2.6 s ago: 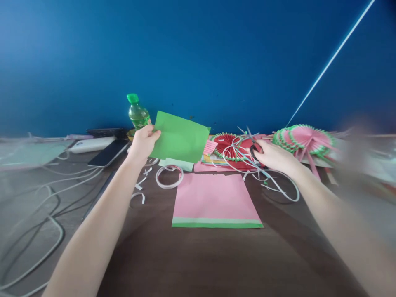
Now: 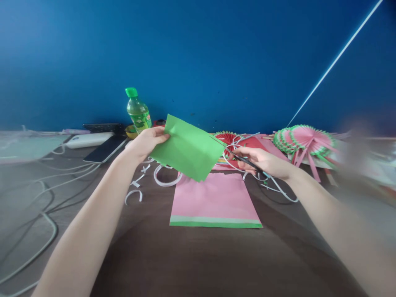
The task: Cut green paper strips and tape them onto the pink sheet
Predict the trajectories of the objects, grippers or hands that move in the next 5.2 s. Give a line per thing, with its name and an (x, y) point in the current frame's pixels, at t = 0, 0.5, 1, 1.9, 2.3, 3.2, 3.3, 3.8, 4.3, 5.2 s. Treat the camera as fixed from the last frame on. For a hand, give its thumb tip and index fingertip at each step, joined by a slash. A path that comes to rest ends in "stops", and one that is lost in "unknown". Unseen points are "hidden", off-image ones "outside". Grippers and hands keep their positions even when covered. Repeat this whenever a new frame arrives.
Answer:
green paper sheet: (187, 148) (187, 149) (187, 149) (187, 150) (194, 156) (198, 160) (198, 160) (198, 158) (197, 157) (204, 171)
left hand: (171, 136)/(172, 134) (171, 137)/(172, 134) (171, 136)/(173, 134) (172, 137)/(175, 133) (179, 141)/(182, 137) (183, 145)/(186, 141) (183, 145)/(186, 141) (183, 144)/(186, 140) (183, 145)/(187, 141) (194, 154)/(197, 150)
right hand: (236, 161)/(227, 158) (236, 162)/(230, 160) (236, 163)/(227, 158) (237, 164)/(226, 155) (235, 165)/(225, 159) (234, 166)/(228, 165) (234, 166)/(229, 166) (233, 167)/(225, 162) (233, 166)/(224, 160) (230, 167)/(221, 160)

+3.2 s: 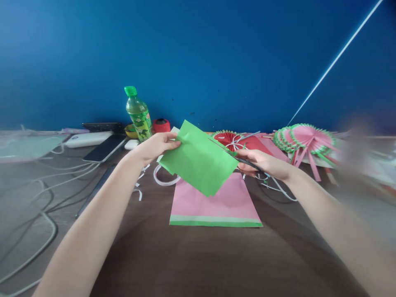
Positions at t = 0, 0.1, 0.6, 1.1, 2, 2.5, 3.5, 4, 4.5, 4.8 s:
green paper sheet: (199, 158) (199, 159) (199, 157) (198, 155) (205, 170) (210, 177) (214, 184) (174, 135) (177, 141) (179, 146)
black-handled scissors: (237, 158) (237, 158) (236, 156) (235, 156) (232, 159) (231, 159) (227, 158) (236, 149) (238, 150) (241, 154)
left hand: (184, 143)/(186, 140) (184, 144)/(186, 140) (184, 143)/(186, 139) (184, 144)/(187, 140) (195, 152)/(198, 148) (201, 156)/(198, 162) (205, 158)/(199, 167) (156, 129)/(158, 130) unknown
right hand: (235, 165)/(229, 164) (235, 165)/(230, 164) (234, 165)/(226, 161) (234, 165)/(225, 159) (231, 166)/(222, 159) (231, 168)/(221, 158) (227, 170)/(221, 159) (233, 156)/(228, 152) (241, 159)/(238, 147) (243, 163)/(240, 156)

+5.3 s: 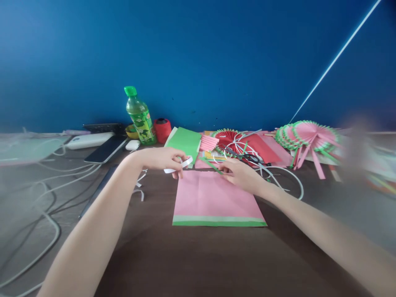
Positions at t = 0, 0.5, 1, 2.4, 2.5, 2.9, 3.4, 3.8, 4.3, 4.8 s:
white tape roll: (178, 165) (186, 165) (182, 153) (215, 160) (215, 160) (214, 161) (212, 162) (211, 158) (213, 160) (214, 160)
green paper strip: (213, 166) (212, 165) (202, 185) (213, 193) stops
left hand: (183, 171)/(186, 172) (188, 173)/(193, 171) (188, 142)/(194, 145) (220, 161)/(219, 156) (220, 160)/(219, 157) (220, 161)/(219, 155) (220, 161)/(218, 157) (219, 165)/(219, 150) (219, 167)/(220, 154) (216, 168)/(221, 155)
right hand: (223, 173)/(220, 173) (223, 172)/(221, 172) (215, 183)/(215, 184) (223, 166)/(226, 166) (223, 166)/(226, 162) (224, 166)/(225, 168) (223, 166)/(225, 169) (222, 169)/(224, 172) (224, 166)/(226, 169) (222, 170)/(225, 174)

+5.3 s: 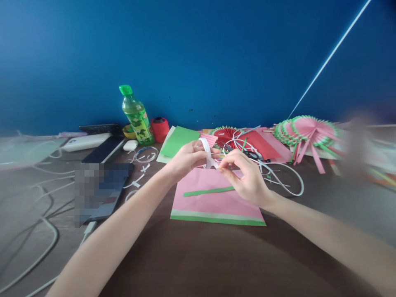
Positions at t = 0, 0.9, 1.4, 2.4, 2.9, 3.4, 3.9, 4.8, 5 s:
white tape roll: (205, 153) (209, 154) (207, 156) (211, 160) (212, 159) (195, 163) (179, 167) stops
short piece of white tape: hidden hidden hidden hidden (226, 176) (208, 172) (203, 183) (198, 195) (198, 194)
left hand: (213, 156)/(214, 149) (215, 166)/(218, 149) (211, 161)/(217, 152) (211, 165)/(223, 167) (205, 161)/(217, 162) unknown
right hand: (222, 168)/(223, 172) (222, 170)/(222, 171) (225, 162)/(226, 156) (226, 162)/(231, 154) (232, 161)/(231, 154) (217, 168)/(219, 168) (208, 179)/(212, 178) (208, 191)/(207, 189) (209, 191)/(206, 190)

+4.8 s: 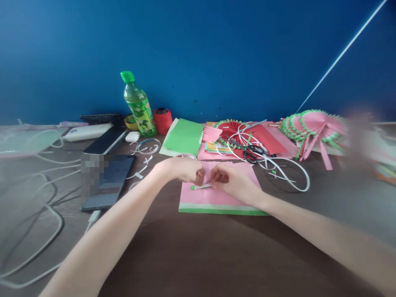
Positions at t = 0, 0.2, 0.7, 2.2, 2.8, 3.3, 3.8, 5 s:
green paper sheet: (184, 137) (184, 137) (184, 137) (184, 137) (184, 137) (184, 137) (184, 137) (189, 114)
black-handled scissors: (252, 152) (252, 152) (252, 152) (252, 152) (252, 152) (252, 152) (252, 152) (247, 146)
left hand: (197, 184)/(197, 188) (197, 185)/(196, 188) (195, 184)/(197, 187) (193, 183)/(194, 188) (191, 184)/(191, 185) (200, 184)/(190, 182) (193, 182)/(187, 179) (178, 136)/(175, 130)
right hand: (213, 183)/(212, 181) (214, 184)/(211, 183) (215, 181)/(213, 180) (212, 182)/(211, 183) (214, 183)/(213, 184) (215, 183)/(213, 183) (215, 183)/(213, 183) (252, 153)/(251, 147)

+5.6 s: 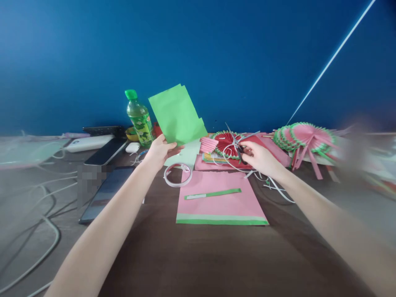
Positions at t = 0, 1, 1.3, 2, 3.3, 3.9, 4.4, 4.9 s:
green paper sheet: (178, 116) (199, 121) (199, 121) (199, 122) (200, 124) (201, 125) (200, 129) (202, 130)
black-handled scissors: (238, 146) (232, 158) stops
left hand: (178, 145)/(175, 136) (196, 152)/(194, 140) (196, 152)/(195, 140) (196, 152)/(195, 141) (196, 153)/(195, 141) (195, 153)/(195, 140) (196, 155)/(196, 143) (196, 155)/(196, 144)
right hand: (240, 155)/(237, 148) (222, 161)/(226, 162) (222, 161)/(226, 162) (222, 163)/(227, 163) stops

